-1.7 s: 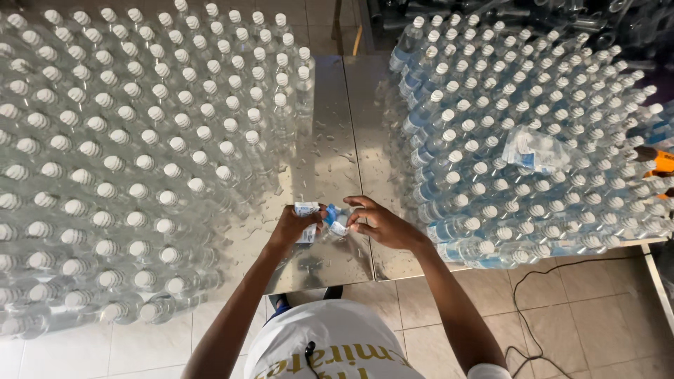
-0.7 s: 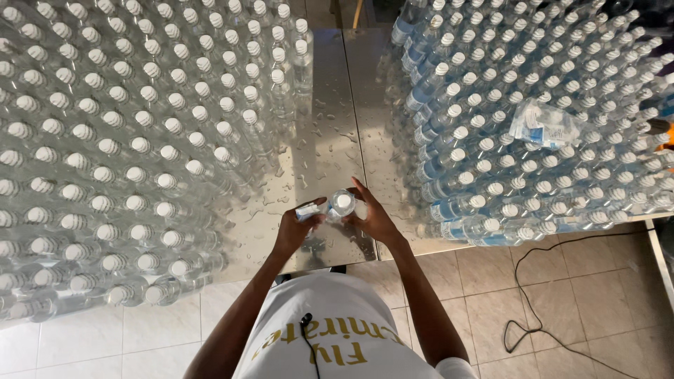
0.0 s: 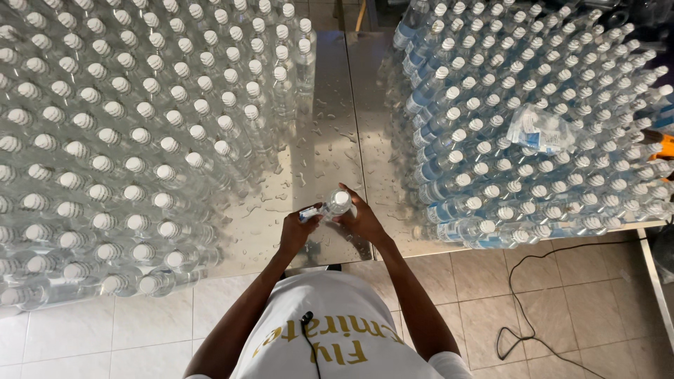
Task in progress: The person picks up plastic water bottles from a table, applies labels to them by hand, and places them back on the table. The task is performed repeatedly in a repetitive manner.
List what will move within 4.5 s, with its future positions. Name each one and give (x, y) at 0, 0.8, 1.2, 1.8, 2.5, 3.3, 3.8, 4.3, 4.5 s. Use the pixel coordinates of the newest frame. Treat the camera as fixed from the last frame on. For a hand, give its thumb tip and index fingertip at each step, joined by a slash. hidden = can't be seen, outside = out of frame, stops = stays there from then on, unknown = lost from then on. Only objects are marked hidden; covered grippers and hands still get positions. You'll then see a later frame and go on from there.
clear water bottle with white cap: (337, 205) (336, 205) (336, 205) (336, 206) (426, 244) (447, 238) (440, 228) (392, 133) (388, 78)
stack of blue and white labels: (309, 214) (313, 212) (313, 213) (312, 212) (307, 228) (314, 230) (291, 238) (278, 254) (277, 254)
blue and white sleeve label: (334, 211) (333, 210) (332, 210) (334, 211) (415, 243) (436, 239) (429, 229) (388, 140) (383, 87)
left hand: (321, 217)/(320, 206) (320, 214)/(315, 207) (320, 214)/(317, 209) (320, 215)/(318, 210) (321, 212)/(323, 213) (322, 213)/(324, 213) (301, 219)/(303, 219) (287, 235)/(291, 237) (286, 235)/(288, 236)
right hand: (331, 219)/(340, 182) (328, 221)/(336, 189) (328, 220)/(335, 196) (326, 221)/(339, 192) (405, 243)/(441, 241) (424, 234)/(464, 245) (416, 227)/(446, 233) (377, 137)/(399, 138) (373, 88)/(393, 84)

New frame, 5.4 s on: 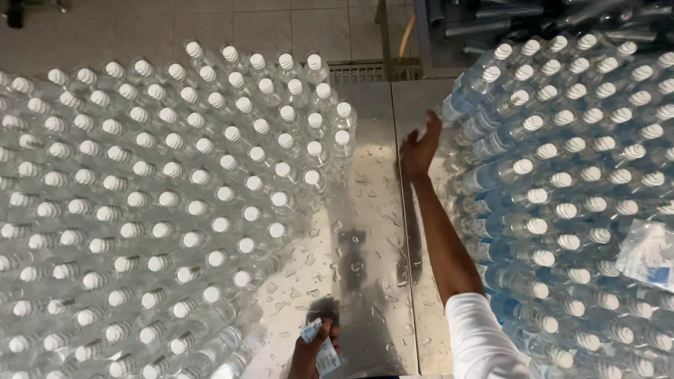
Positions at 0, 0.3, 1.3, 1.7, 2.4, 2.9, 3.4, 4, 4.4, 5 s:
clear water bottle with white cap: (340, 156) (340, 152) (329, 340) (333, 338) stops
stack of blue and white labels: (321, 345) (316, 347) outside outside outside outside outside (293, 342) (303, 344) (302, 335)
blue and white sleeve label: hidden hidden hidden hidden hidden outside outside (326, 368) (332, 370) (328, 358)
left hand: (328, 323)/(328, 321) (320, 324)/(323, 322) outside outside outside/(305, 371) (318, 378)/(329, 370) outside/(335, 375) (313, 331)/(308, 319) (323, 333)/(322, 319) (319, 338)/(320, 321)
right hand: (416, 131)/(422, 111) (332, 167)/(355, 140) (321, 356)/(357, 316) outside outside outside outside (348, 358)/(341, 351) (345, 359)/(341, 349) (344, 351)/(340, 317)

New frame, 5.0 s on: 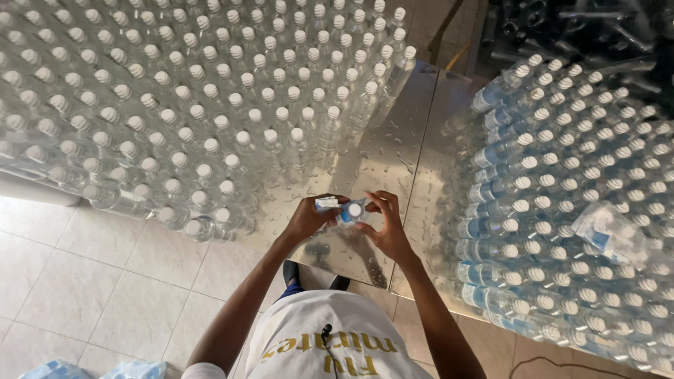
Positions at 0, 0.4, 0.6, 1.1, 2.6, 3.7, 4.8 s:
clear water bottle with white cap: (351, 215) (347, 217) (349, 218) (347, 216) (359, 203) (491, 107) (491, 107)
stack of blue and white labels: (326, 205) (320, 209) (304, 220) (300, 240) (297, 235) (309, 227) (286, 247)
blue and white sleeve label: (351, 212) (341, 221) (341, 225) (342, 222) (353, 206) (480, 115) (480, 115)
left hand: (339, 211)/(343, 201) (335, 214)/(338, 203) (318, 217)/(319, 208) (314, 234)/(314, 226) (313, 231)/(316, 226) (323, 219)/(323, 215) (287, 232)/(299, 225)
right hand: (357, 224)/(365, 194) (351, 232)/(350, 190) (346, 233)/(351, 189) (339, 234)/(349, 195) (347, 208)/(374, 197) (412, 130)/(438, 115) (330, 243)/(357, 230)

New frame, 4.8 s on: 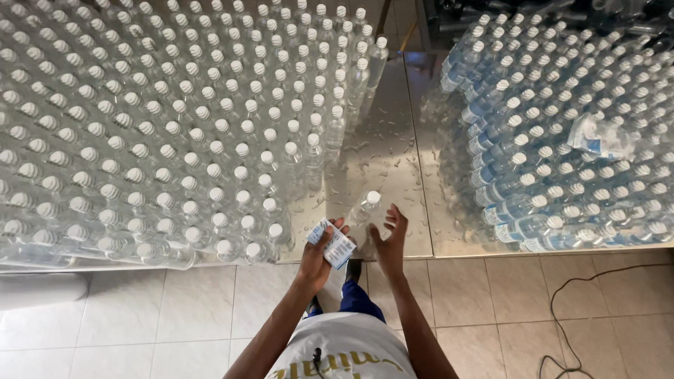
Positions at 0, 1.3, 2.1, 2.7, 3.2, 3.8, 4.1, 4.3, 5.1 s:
stack of blue and white labels: (333, 243) (363, 254) (362, 223) (352, 197) (339, 205) (343, 192) (343, 202) (344, 206) (330, 230)
blue and white sleeve label: hidden (383, 238) (384, 209) (382, 190) (369, 195) (371, 187) (371, 199) (369, 204) (364, 216)
left hand: (331, 228)/(336, 220) (368, 234)/(370, 242) (381, 209)/(380, 218) (369, 183)/(365, 196) (359, 190)/(344, 203) (360, 177)/(356, 193) (363, 195)/(354, 208) (364, 199)/(357, 213) (339, 223)/(344, 216)
right hand: (370, 226)/(389, 208) (391, 226)/(385, 223) (392, 204)/(394, 203) (402, 191)/(403, 191) (387, 194)/(386, 194) (387, 186)/(388, 185) (384, 204)/(386, 202) (378, 210)/(380, 208) (362, 223)/(372, 184)

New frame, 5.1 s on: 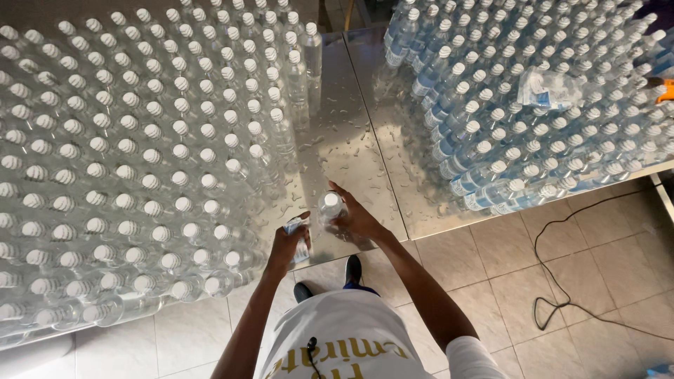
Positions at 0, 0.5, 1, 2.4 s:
clear water bottle with white cap: (331, 208) (327, 208) (327, 209) (376, 120)
stack of blue and white labels: (298, 236) (295, 262) (309, 219) (308, 233)
blue and white sleeve label: (330, 215) (326, 213) (325, 215) (371, 131)
left hand: (306, 227)/(310, 218) (306, 253)/(309, 241) (315, 220)/(314, 216) (312, 215)/(317, 213)
right hand: (329, 223)/(331, 181) (324, 225)/(329, 186) (322, 229)/(327, 193) (362, 132)/(383, 111)

